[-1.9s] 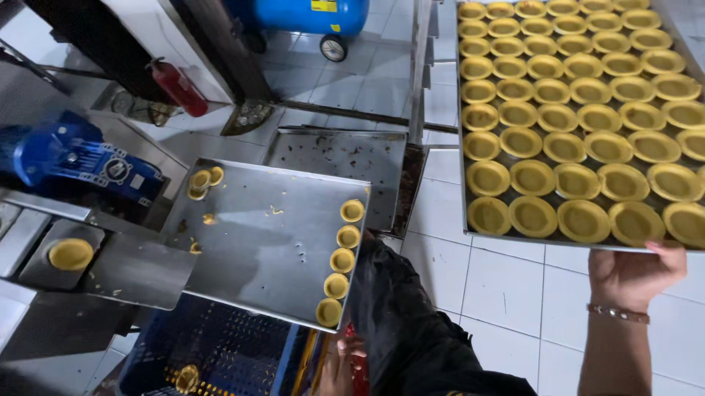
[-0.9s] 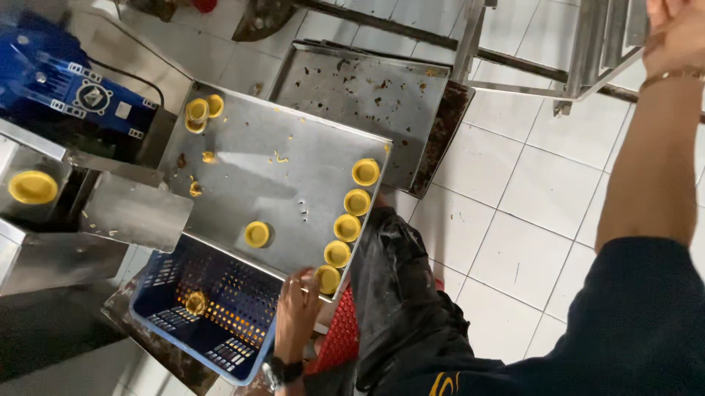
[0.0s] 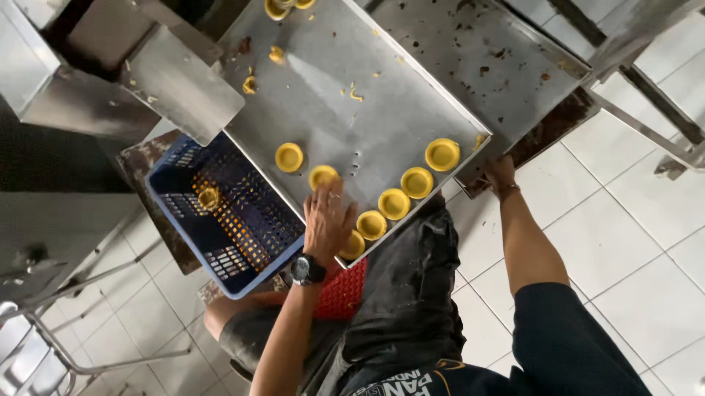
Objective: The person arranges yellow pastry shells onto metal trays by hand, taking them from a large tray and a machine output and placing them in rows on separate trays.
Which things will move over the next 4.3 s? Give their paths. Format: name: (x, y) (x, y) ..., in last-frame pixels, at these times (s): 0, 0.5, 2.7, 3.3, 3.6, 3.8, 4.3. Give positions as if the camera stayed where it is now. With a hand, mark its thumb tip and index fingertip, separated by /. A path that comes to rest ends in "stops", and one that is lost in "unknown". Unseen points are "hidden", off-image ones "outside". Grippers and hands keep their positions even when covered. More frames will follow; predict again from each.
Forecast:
stained metal baking tray: hidden hidden (195, 339) (170, 374) (183, 306) (210, 269) (206, 249)
yellow pastry shell: (324, 178) (391, 171) stops
yellow pastry shell: (289, 157) (289, 154) hidden (356, 193) stops
left hand: (356, 205)/(341, 180) (308, 176)/(288, 159) (200, 376)/(197, 383) outside outside (165, 360)/(160, 347) (159, 320)/(148, 311)
right hand: (484, 157)/(484, 164) (516, 151)/(515, 145) (281, 207)/(282, 197) (250, 324)/(240, 317) (280, 355)/(276, 328) (283, 345)/(289, 319) (288, 157)/(295, 141)

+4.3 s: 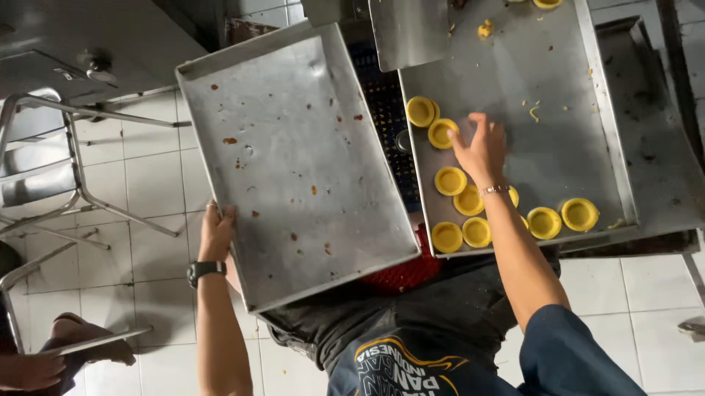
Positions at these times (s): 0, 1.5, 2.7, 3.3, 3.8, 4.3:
stained metal baking tray: (295, 165) (331, 155) stops
yellow pastry shell: (469, 199) (469, 199) (471, 193) (357, 188) (306, 122) (282, 111)
yellow pastry shell: (451, 180) (451, 180) (451, 180) (451, 180) (325, 183) (309, 125)
yellow pastry shell: (443, 133) (306, 221) (311, 232) stops
yellow pastry shell: (420, 110) (333, 211) (325, 251) (369, 221) stops
yellow pastry shell: hidden hidden hidden hidden (381, 183) (364, 202)
yellow pastry shell: hidden hidden hidden hidden (435, 131) (451, 144)
left hand: (231, 206)/(223, 191) (334, 234)/(323, 211) (311, 244)/(297, 227) (371, 223)/(365, 190) (339, 191)/(324, 163) (318, 140)/(305, 114)
right hand: (452, 134)/(467, 123) (462, 147)/(471, 140) (453, 177)/(460, 161) (430, 150)/(441, 135) (398, 189)/(398, 173) (454, 150)/(469, 144)

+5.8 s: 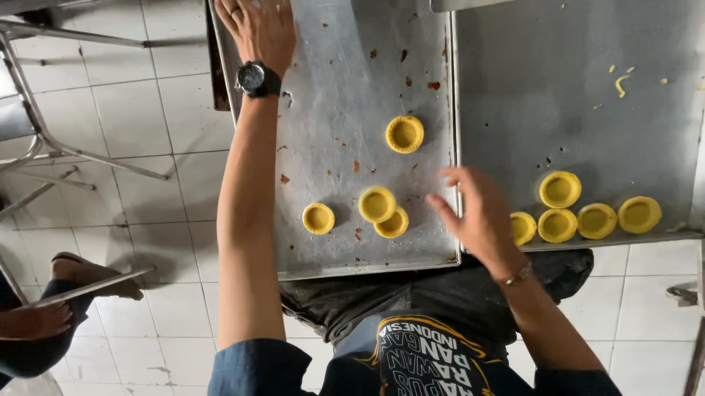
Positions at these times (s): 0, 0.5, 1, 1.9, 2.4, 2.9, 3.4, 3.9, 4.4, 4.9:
yellow pastry shell: (404, 133) (400, 167) outside outside outside outside outside outside outside hidden
yellow pastry shell: (318, 218) (318, 218) (297, 139) (289, 22) (292, 9) (306, 0) (300, 1) (300, 1) (300, 1) hidden
yellow pastry shell: (391, 222) (391, 222) (321, 123) (322, 14) (329, 1) outside outside outside outside hidden
yellow pastry shell: (377, 204) (270, 140) hidden hidden hidden hidden hidden hidden hidden hidden
yellow pastry shell: hidden (350, 180) (350, 180) (350, 180) (350, 180) (350, 180) (314, 159) (243, 46) (241, 13) (241, 13)
yellow pastry shell: hidden hidden hidden (476, 107) (319, 165) (319, 165) (319, 165) (260, 27) (277, 7) (277, 7)
yellow pastry shell: hidden hidden hidden hidden hidden (465, 59) (481, 113) (373, 202) (373, 202) (294, 205)
yellow pastry shell: hidden hidden hidden hidden hidden hidden hidden (496, 99) (492, 83) (378, 193)
yellow pastry shell: (560, 189) (560, 189) (560, 189) (560, 189) (560, 189) (560, 189) (560, 189) (560, 189) (560, 189) (536, 187)
left hand: (292, 7)/outside (312, 175)/(298, 148) (346, 150)/(336, 118) (346, 27)/(319, 15) (354, 31)/(337, 3) (364, 47)/(347, 11) (356, 193)/(339, 163) (294, 66)/(269, 32) (355, 149)/(352, 138) (321, 231)/(297, 206)
right hand: (429, 200)/(441, 178) (366, 234)/(367, 194) (408, 61)/(409, 49) (484, 107)/(498, 102) (417, 101)/(428, 92) (388, 61)/(389, 45) (495, 111)/(503, 102) (345, 36)/outside (500, 72)/(512, 62) (517, 174)/(526, 160)

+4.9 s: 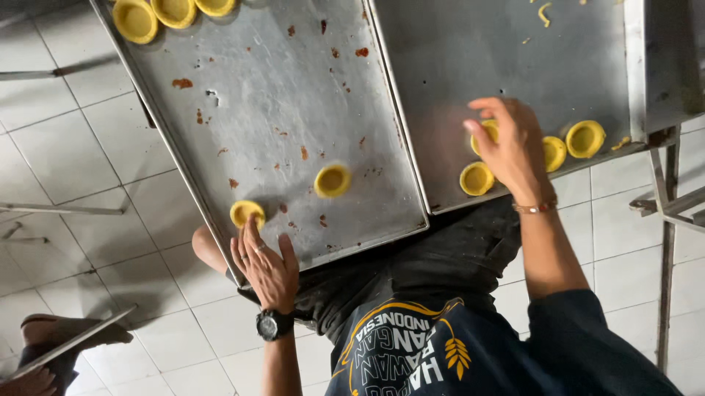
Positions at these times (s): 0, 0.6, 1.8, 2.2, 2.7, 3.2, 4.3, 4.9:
yellow pastry shell: (550, 153) (550, 153) (550, 153) (550, 153) (550, 153) (550, 153) (550, 153) (504, 162)
yellow pastry shell: (511, 169) (511, 169) (442, 174) (312, 186) (312, 186) (333, 165) (318, 54) (318, 54)
yellow pastry shell: (477, 178) (485, 187) (309, 162) (309, 162) (297, 154) (366, 152) (358, 43) (358, 43)
yellow pastry shell: (247, 215) (269, 219) hidden hidden hidden hidden hidden hidden
yellow pastry shell: (332, 180) (302, 227) hidden hidden hidden hidden hidden hidden
yellow pastry shell: (485, 136) (336, 228) (336, 221) (264, 242) hidden hidden hidden hidden
yellow pastry shell: hidden hidden (407, 77) (420, 86) (335, 214) (294, 193) hidden hidden
yellow pastry shell: hidden hidden hidden hidden hidden (397, 55) (432, 86) (278, 173)
left hand: (283, 233)/(250, 215) (307, 247)/(300, 223) (338, 260)/(341, 237) (296, 265)/(275, 246) (319, 224)/(311, 194) (299, 222)/(300, 196) (314, 201)/(318, 191) (310, 210)/(301, 183)
right hand: (462, 128)/(467, 111) (484, 184)/(496, 165) (453, 170)/(457, 153) (424, 88)/(435, 79) (319, 171)/(302, 155) (337, 208)/(332, 172) (433, 91)/(445, 82) (521, 158)/(534, 144)

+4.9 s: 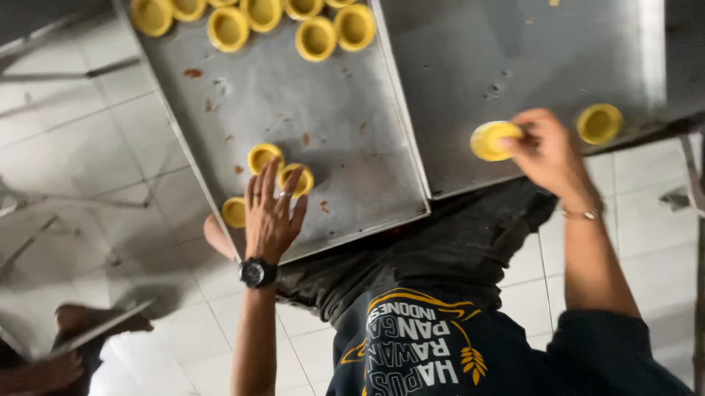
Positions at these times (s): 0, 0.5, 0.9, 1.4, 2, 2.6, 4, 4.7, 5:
yellow pastry shell: (599, 123) (575, 118) (227, 207) (227, 207) (240, 218) (253, 215) hidden hidden hidden
yellow pastry shell: (264, 160) (203, 147) (147, 74) (140, 59) hidden hidden hidden (138, 64) (138, 64)
yellow pastry shell: (295, 179) (247, 144) (183, 63) (176, 52) hidden hidden hidden (173, 54) (173, 54)
yellow pastry shell: hidden (442, 76) (448, 78) (332, 169) (332, 169) (332, 169) (336, 182) hidden hidden
yellow pastry shell: hidden (434, 142) (434, 142) (433, 139) (341, 169) (341, 169) hidden hidden hidden
yellow pastry shell: hidden hidden hidden (426, 64) (436, 85) (305, 168) (304, 173) hidden hidden
yellow pastry shell: (235, 212) (235, 212) (235, 212) (235, 212) (235, 212) (235, 212) (235, 212) (267, 200) (287, 182)
yellow pastry shell: hidden hidden hidden hidden hidden hidden hidden (412, 57) (445, 57)
left hand: (300, 196)/(289, 169) (258, 172)/(245, 147) (206, 78)/(170, 56) (209, 87)/(180, 58) (306, 234)/(291, 215) (305, 172)/(290, 162) (287, 179)/(282, 176) (298, 218)/(282, 202) (325, 204)/(311, 182)
right hand: (512, 134)/(524, 119) (578, 116)/(591, 101) (453, 87)/(469, 67) (439, 121)/(444, 107) (435, 86)/(448, 67) (330, 166)/(330, 130) (342, 167)/(335, 153) (436, 32)/(455, 10) (456, 55)/(472, 47)

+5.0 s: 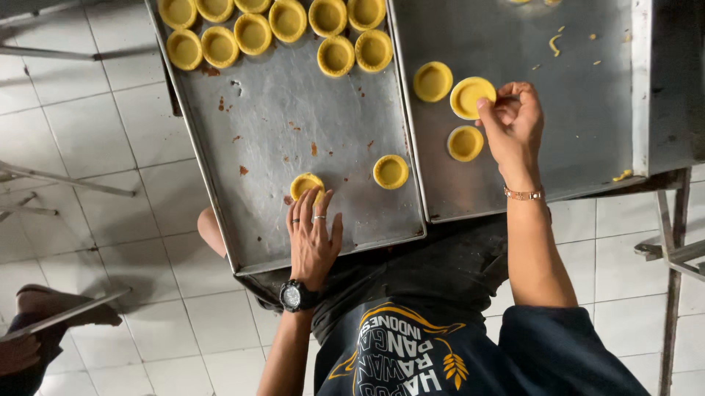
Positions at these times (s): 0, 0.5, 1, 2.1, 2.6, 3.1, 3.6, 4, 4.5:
yellow pastry shell: (306, 188) (347, 168) (266, 96) (269, 77) stops
yellow pastry shell: (390, 172) (390, 172) (301, 75) (303, 67) stops
yellow pastry shell: (473, 98) outside stops
yellow pastry shell: (465, 143) (465, 143) (465, 143) (269, 225) (369, 232) (369, 232) (369, 232) (334, 221) (236, 111)
yellow pastry shell: (432, 81) (432, 81) (438, 89) (358, 167) (366, 164) (355, 157) (335, 215) (312, 202) (212, 127)
yellow pastry shell: hidden hidden (425, 58) (433, 122) (498, 107) (571, 6) (579, 1) outside outside
yellow pastry shell: hidden hidden hidden hidden (433, 80) (439, 85) (364, 201) stops
left hand: (338, 214)/(330, 191) (386, 204)/(385, 178) (313, 113)/(296, 83) (273, 219)/(267, 216) (368, 189)/(365, 170) (374, 198)/(373, 169) (364, 258)/(370, 232) (347, 249)/(349, 221) (270, 137)/(242, 108)
right hand: (484, 98)/(499, 93) (497, 71)/(512, 61) (447, 114)/(447, 105) (442, 98)/(456, 97) (487, 110)/(498, 102) (445, 91)/(459, 80) (554, 14)/outside outside outside

